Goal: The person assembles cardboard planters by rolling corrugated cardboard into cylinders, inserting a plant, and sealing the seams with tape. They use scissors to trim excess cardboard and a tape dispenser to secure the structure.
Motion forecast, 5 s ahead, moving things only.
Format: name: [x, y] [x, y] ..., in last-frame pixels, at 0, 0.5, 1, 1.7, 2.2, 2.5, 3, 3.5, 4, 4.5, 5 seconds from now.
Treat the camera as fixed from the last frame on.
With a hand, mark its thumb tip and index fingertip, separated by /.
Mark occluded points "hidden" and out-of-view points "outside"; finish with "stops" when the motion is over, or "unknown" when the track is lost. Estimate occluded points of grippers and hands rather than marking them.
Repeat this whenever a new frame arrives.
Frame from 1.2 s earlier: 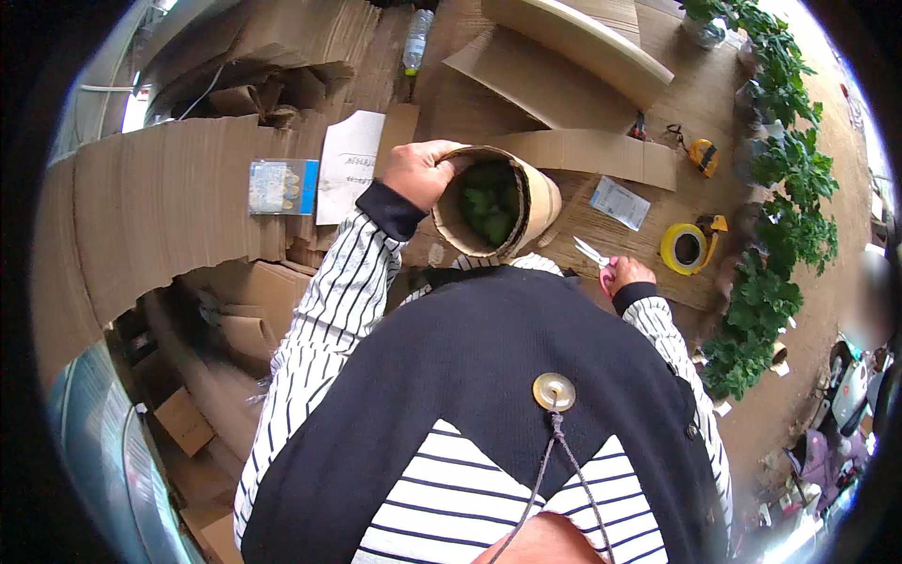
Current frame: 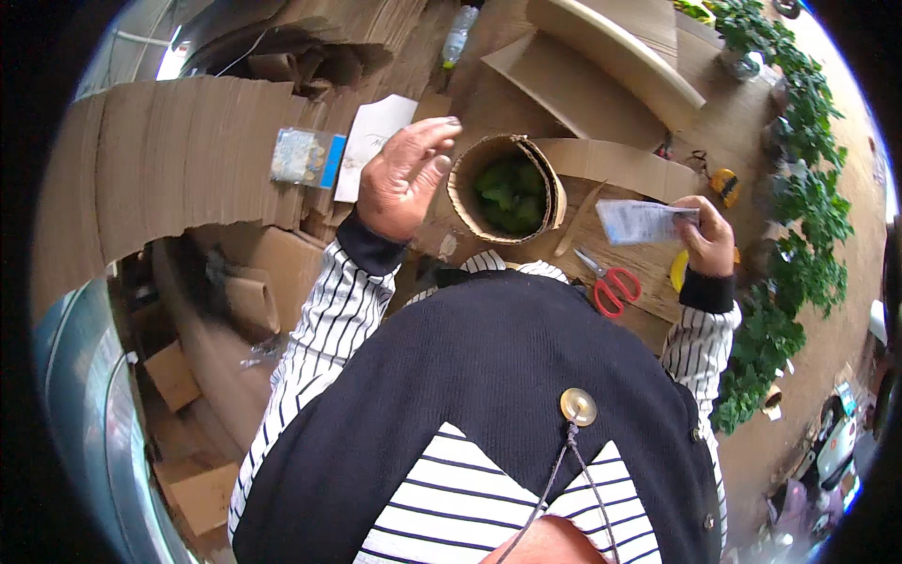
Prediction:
cardboard cylinder with plant: [506, 189] [506, 189] [506, 189] [506, 189] [513, 188] [513, 195] [523, 217] [523, 213] [531, 219] [532, 218] [520, 215]
red-handled scissors: [606, 282] [606, 282] [606, 282] [606, 282] [601, 279] [611, 284] [572, 270] [553, 247] [558, 212] [573, 207] [580, 200]
white printed label: [644, 221] [579, 280] [572, 305] [532, 74] [593, 90] stops
left hand: [444, 161]/[452, 127] [522, 297]/[540, 290] [469, 303]/[492, 312] [478, 103]/[491, 83] [469, 174]/[486, 139] [465, 177]/[493, 147] [508, 179]/[528, 158] [508, 180]/[529, 156] [516, 184]/[544, 171] [510, 182]/[538, 168] [493, 196]/[521, 163]
right hand: [676, 221]/[674, 210] [583, 267]/[590, 229] [554, 292]/[580, 255] [605, 307]/[618, 301] [611, 292]/[622, 271] [606, 308]/[629, 278] [599, 302]/[617, 257] [598, 282]/[614, 252] [622, 257]/[618, 221] [623, 249]/[619, 201] [626, 232]/[615, 191]

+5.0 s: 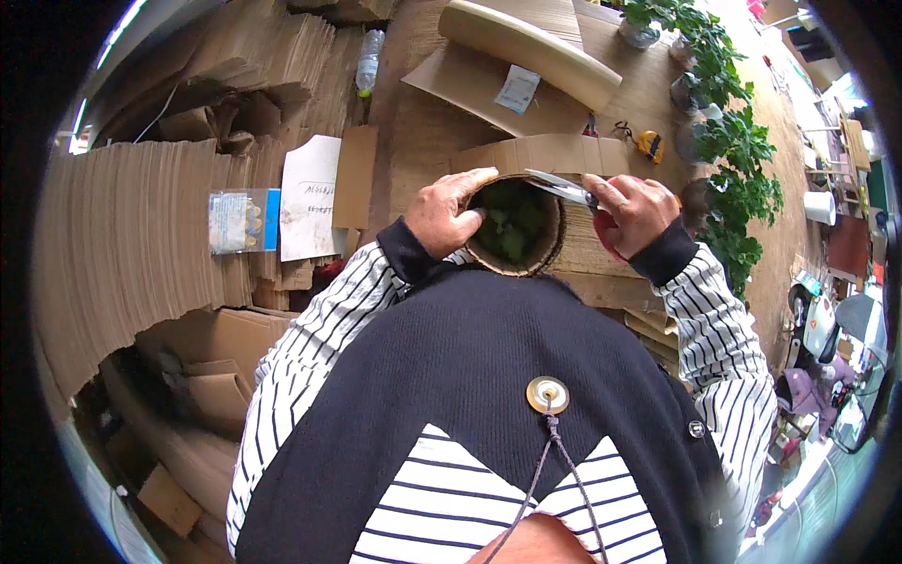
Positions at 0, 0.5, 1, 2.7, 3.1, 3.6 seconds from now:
cardboard cylinder with plant: [514, 223] [516, 224] [525, 221] [439, 199] [435, 206] [431, 203]
red-handled scissors: [586, 197] [570, 182] [572, 176] hidden [601, 267] [601, 267]
thin cardboard scrap: [544, 215] [544, 215] [544, 215] [544, 215] [552, 222] [558, 167]
left hand: [474, 211]/[494, 174] [472, 221]/[481, 178] [478, 207]/[501, 175] [362, 186]/[361, 171] [359, 195]/[357, 178] [354, 193]/[354, 180]
right hand: [602, 212]/[589, 181] [592, 189]/[574, 162] [588, 178]/[570, 152] [543, 221]/[540, 209] [560, 228]/[557, 225] [550, 172]/[546, 168]

